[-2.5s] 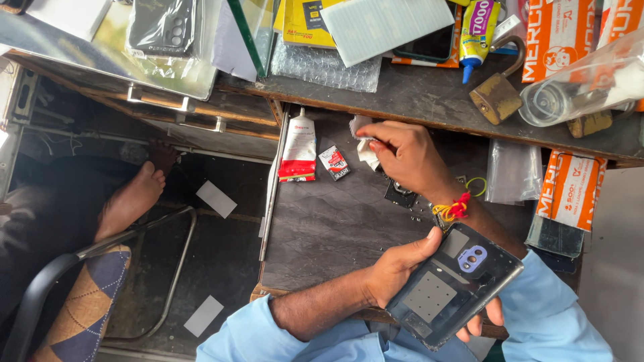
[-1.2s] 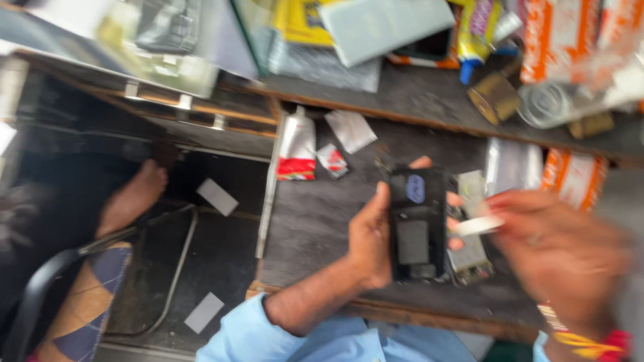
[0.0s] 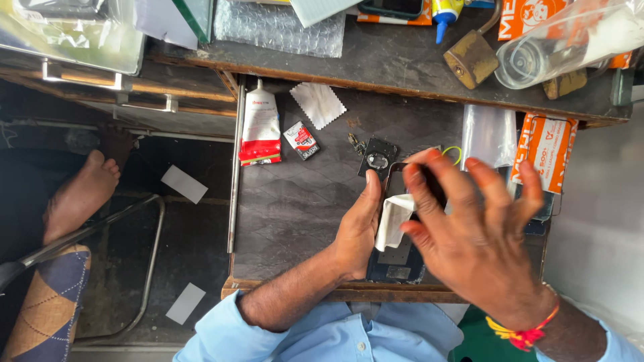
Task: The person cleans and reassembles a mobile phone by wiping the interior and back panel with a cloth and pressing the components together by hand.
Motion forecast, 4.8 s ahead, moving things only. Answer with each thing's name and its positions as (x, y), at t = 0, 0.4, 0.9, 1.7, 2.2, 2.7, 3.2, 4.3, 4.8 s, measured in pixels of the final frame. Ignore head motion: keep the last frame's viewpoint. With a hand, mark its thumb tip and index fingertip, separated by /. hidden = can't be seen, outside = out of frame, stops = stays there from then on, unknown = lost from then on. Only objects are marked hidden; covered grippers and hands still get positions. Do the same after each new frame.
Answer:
phone back panel (blue outside, black inside): (401, 229) (403, 232) (406, 229) (401, 226) (402, 224) (403, 209) (395, 200) (387, 198) (357, 228)
white wiping cloth: (393, 219) (403, 190) (417, 190) (404, 188) (400, 207) (378, 237) (365, 258) (487, 235) (464, 255)
left hand: (368, 168)/(429, 157) (370, 175)/(433, 159) (378, 178)/(435, 162) (371, 174)/(428, 155) (361, 169)/(416, 145) (361, 165)/(411, 143) (353, 158)/(401, 135) (341, 159)/(389, 129) (305, 214)/(353, 154)
right hand: (401, 233)/(411, 180) (411, 218)/(404, 194) (406, 230)/(426, 183) (403, 256)/(411, 204) (401, 276)/(404, 224) (393, 281)/(386, 237) (390, 288)/(377, 250) (511, 233)/(516, 219) (484, 271)/(478, 252)

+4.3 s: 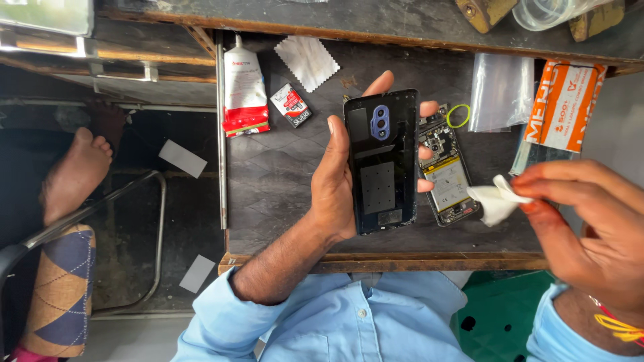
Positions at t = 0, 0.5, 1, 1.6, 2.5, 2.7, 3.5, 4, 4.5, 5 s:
phone back panel (blue outside, black inside): (382, 162) (341, 197) (351, 174) (354, 170) (387, 191) (390, 196) (409, 209) stops
white wiping cloth: (496, 199) (470, 220) (388, 210) (389, 211) (405, 177) (409, 179) (438, 148) (449, 144) (420, 142) (424, 171)
left hand: (326, 118)/(384, 80) (277, 185)/(337, 112) (285, 152)/(331, 100) (290, 153)/(333, 99) (338, 151)/(394, 115) (343, 156)/(401, 121) (372, 166)/(426, 140) (369, 170)/(421, 156) (372, 165)/(434, 157) (371, 162)/(428, 135)
right hand: (524, 195)/(531, 179) (493, 237)/(486, 218) (395, 223)/(389, 214) (387, 230)/(384, 219) (419, 208)/(409, 192) (420, 205)/(416, 191) (449, 181)/(444, 161) (449, 169)/(443, 155) (430, 180)/(427, 166) (434, 210)/(426, 190)

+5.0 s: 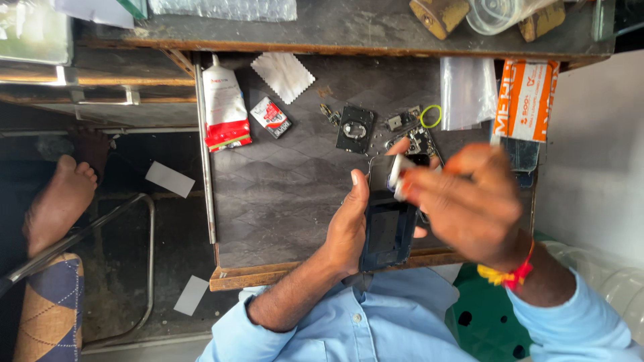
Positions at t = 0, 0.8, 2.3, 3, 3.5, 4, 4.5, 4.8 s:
phone back panel (blue outside, black inside): (388, 213) (395, 207) (397, 231) (389, 225) (368, 185) (363, 184) (376, 192) (380, 199)
white wiping cloth: (399, 175) (369, 210) (402, 180) (379, 187) (361, 253) (382, 216) (395, 213) (398, 190)
left hand: (350, 171)/(402, 142) (340, 170)/(414, 158) (348, 176)/(426, 187) (344, 162)/(410, 153) (319, 146)/(368, 116) (311, 150)/(358, 114) (327, 159)/(375, 121) (339, 165)/(388, 128)
right hand: (412, 210)/(402, 192) (392, 234)/(382, 214) (412, 228)/(405, 200) (391, 234)/(382, 212) (379, 277)/(376, 260) (378, 257)/(378, 243) (404, 220)/(399, 207) (404, 207)/(404, 192)

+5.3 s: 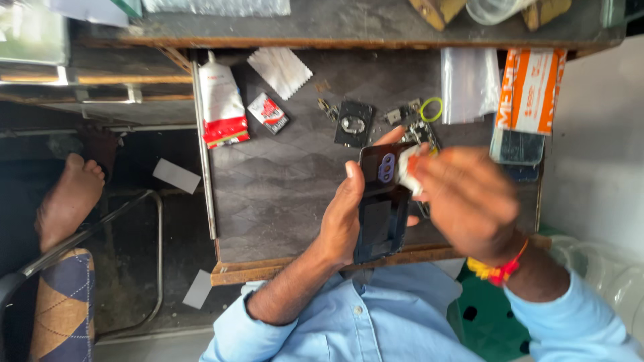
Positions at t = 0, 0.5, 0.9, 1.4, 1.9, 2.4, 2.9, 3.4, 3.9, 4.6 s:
phone back panel (blue outside, black inside): (383, 203) (389, 208) (378, 201) (365, 194) (358, 191) (362, 198) (360, 193) (370, 192) (371, 193) (375, 188)
white wiping cloth: (409, 169) (418, 174) (461, 208) (459, 195) (399, 265) (419, 205) (374, 216) (381, 194) (390, 192) (363, 208)
left hand: (346, 164)/(397, 131) (354, 169)/(404, 138) (334, 160)/(388, 127) (311, 153)/(376, 124) (304, 152)/(367, 123) (307, 156)/(377, 129) (309, 158)/(374, 130) (316, 167)/(376, 131) (319, 169)/(378, 128) (321, 170)/(379, 128)
right hand: (425, 186)/(415, 167) (436, 175)/(425, 159) (454, 197)/(461, 192) (470, 188)/(452, 184) (373, 263)/(375, 232) (427, 191)/(431, 181) (385, 239)/(372, 218) (387, 217)/(382, 204) (392, 207)/(385, 200) (381, 207)/(382, 201)

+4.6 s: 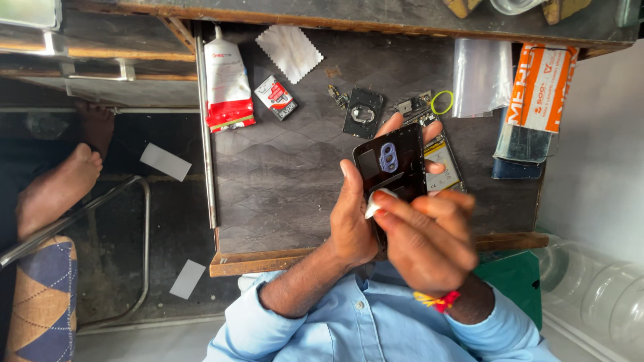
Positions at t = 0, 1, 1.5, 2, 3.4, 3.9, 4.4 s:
phone back panel (blue outside, black inside): (392, 181) (394, 179) (399, 183) (394, 183) (393, 198) stops
white wiping cloth: (377, 202) (379, 202) (383, 203) (393, 226) (413, 175) (421, 178) hidden
left hand: (337, 159)/(397, 118) (341, 163)/(400, 115) (350, 164)/(411, 122) (343, 155)/(402, 114) (359, 176)/(405, 157) (361, 176)/(405, 158) (352, 170)/(396, 148)
right hand: (396, 201)/(399, 195) (399, 199)/(394, 194) (393, 215)/(387, 203) (391, 246)/(394, 237) (400, 186)/(410, 150) (401, 185)/(412, 150) (402, 174)/(411, 165)

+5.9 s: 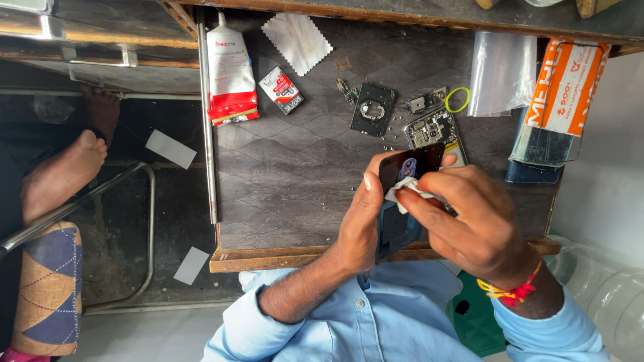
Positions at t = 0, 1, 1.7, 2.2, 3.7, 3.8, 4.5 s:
phone back panel (blue outside, black inside): (402, 204) (410, 205) (408, 210) (403, 205) (395, 178) (397, 182) (398, 186)
white wiping cloth: (406, 192) (425, 164) (432, 169) (480, 166) (392, 190) (402, 159) (421, 150)
left hand: (363, 172)/(413, 158) (371, 175)/(421, 162) (377, 173)/(425, 165) (364, 167)/(421, 157) (343, 150)/(386, 139) (347, 152)/(388, 140) (376, 163)/(404, 148)
right hand: (428, 194)/(406, 181) (428, 181)/(415, 163) (435, 185)/(412, 164) (483, 181)/(461, 162) (381, 281)/(373, 203) (383, 260)/(380, 179) (399, 248)/(402, 164)

